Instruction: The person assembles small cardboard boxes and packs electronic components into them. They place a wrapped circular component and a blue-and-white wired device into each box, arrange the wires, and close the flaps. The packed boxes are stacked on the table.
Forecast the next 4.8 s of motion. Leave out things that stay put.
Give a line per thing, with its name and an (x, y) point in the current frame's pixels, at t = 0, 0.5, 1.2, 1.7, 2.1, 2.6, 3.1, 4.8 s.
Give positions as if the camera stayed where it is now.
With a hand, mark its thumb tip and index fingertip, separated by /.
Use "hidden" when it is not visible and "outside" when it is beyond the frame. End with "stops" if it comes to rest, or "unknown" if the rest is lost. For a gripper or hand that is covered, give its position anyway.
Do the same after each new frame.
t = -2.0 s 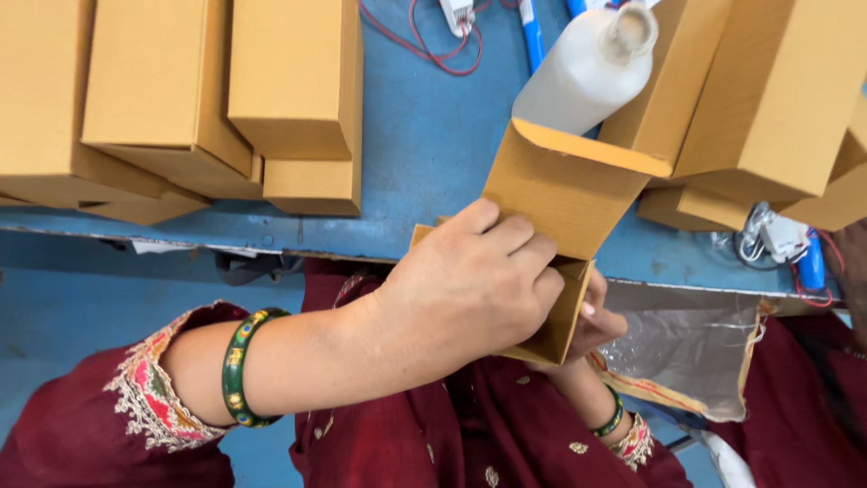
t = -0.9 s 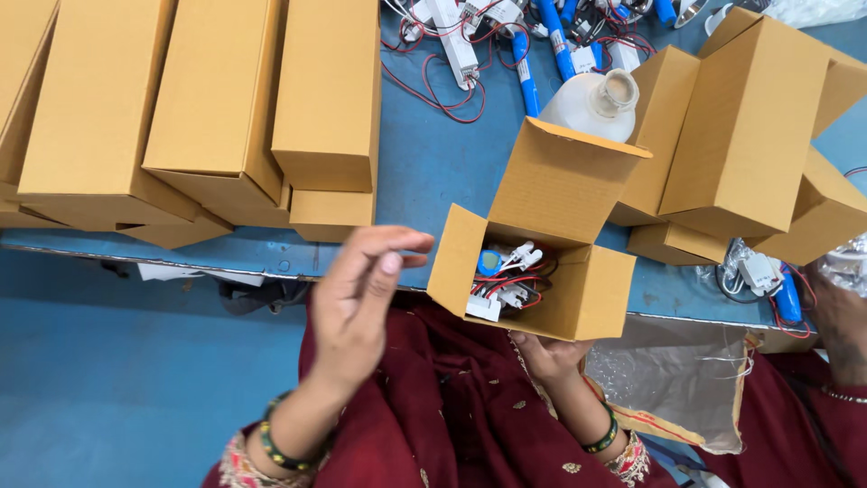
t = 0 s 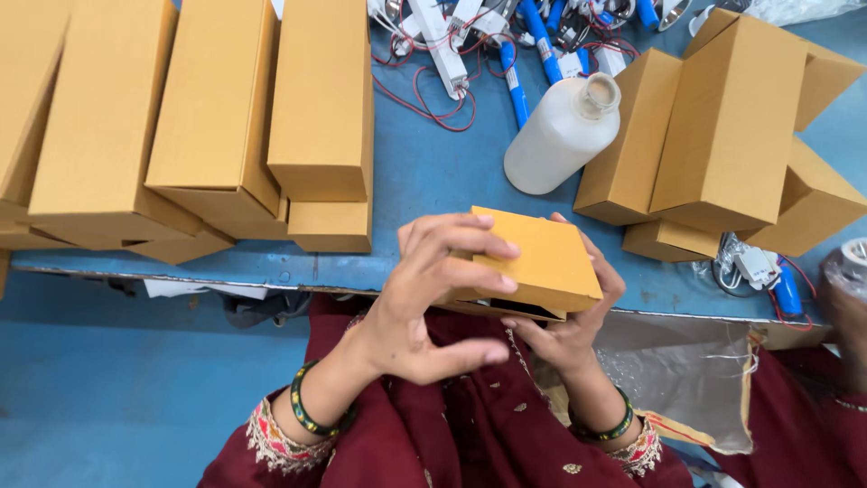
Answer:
brown cardboard box packed with components: (531, 264) (517, 262) (437, 260) (589, 328) (839, 374) (856, 261) outside outside
brown cardboard box: (727, 122) (727, 122) (727, 122) (727, 122) (727, 122) (727, 122) (727, 122) outside
brown cardboard box: (629, 136) (629, 136) (629, 136) (629, 136) (629, 136) (629, 136) (629, 136) (177, 105)
left hand: (494, 331)/(495, 285) (479, 308)/(491, 297) (417, 305)/(404, 299) (325, 293)/(343, 282) (455, 345)/(461, 329) (512, 301)/(521, 259) (621, 164)/(562, 145) (21, 95)/(60, 86)
right hand: (505, 319)/(580, 255) (534, 319)/(551, 292) (453, 329)/(483, 283) (645, 381)/(701, 287) outside/(866, 416) outside (746, 248)/(769, 236) (188, 169)/(253, 105)

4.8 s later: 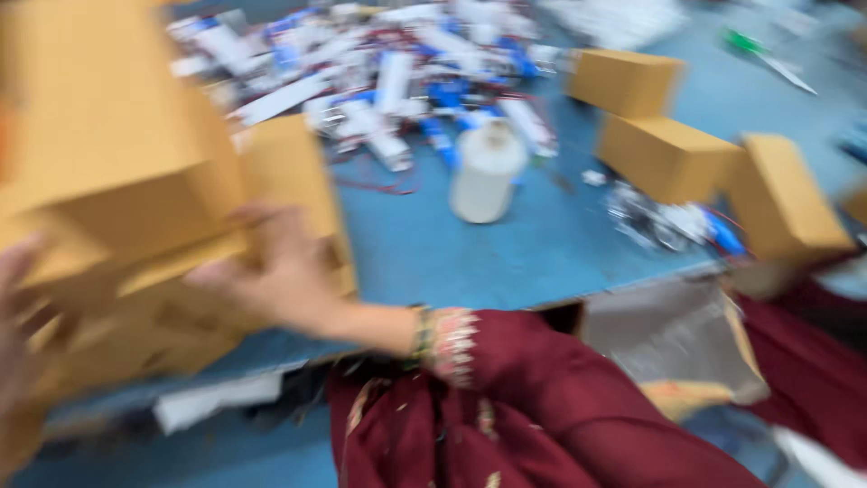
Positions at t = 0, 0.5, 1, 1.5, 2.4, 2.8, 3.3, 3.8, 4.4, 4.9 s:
brown cardboard box: (664, 159) (664, 159) (664, 159) (664, 159) (593, 235) (469, 254) (431, 280) (427, 285) (430, 283) (452, 268)
right hand: (197, 280)/(239, 218) (288, 299)/(291, 257) (557, 278)/(559, 267) (579, 262)/(604, 245) (609, 254)/(634, 187) (496, 280)/(508, 218) (608, 246)/(630, 222) (636, 240)/(668, 221) (647, 233)/(684, 211) (643, 233)/(675, 212)

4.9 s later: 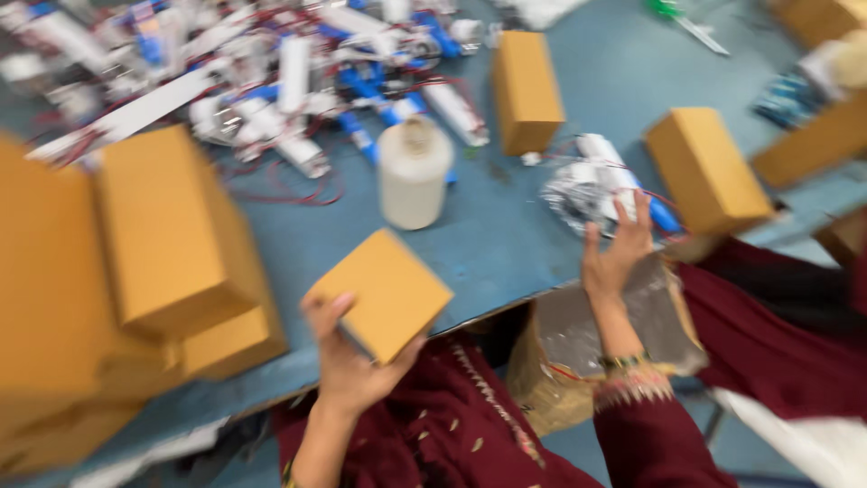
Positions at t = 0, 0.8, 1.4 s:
brown cardboard box: (381, 294) (391, 249) (396, 246)
left hand: (417, 341)/(347, 298) (449, 312)/(368, 270) (379, 297)/(345, 250)
right hand: (584, 220)/(612, 195) (444, 257)/(436, 224) (432, 280)/(432, 217)

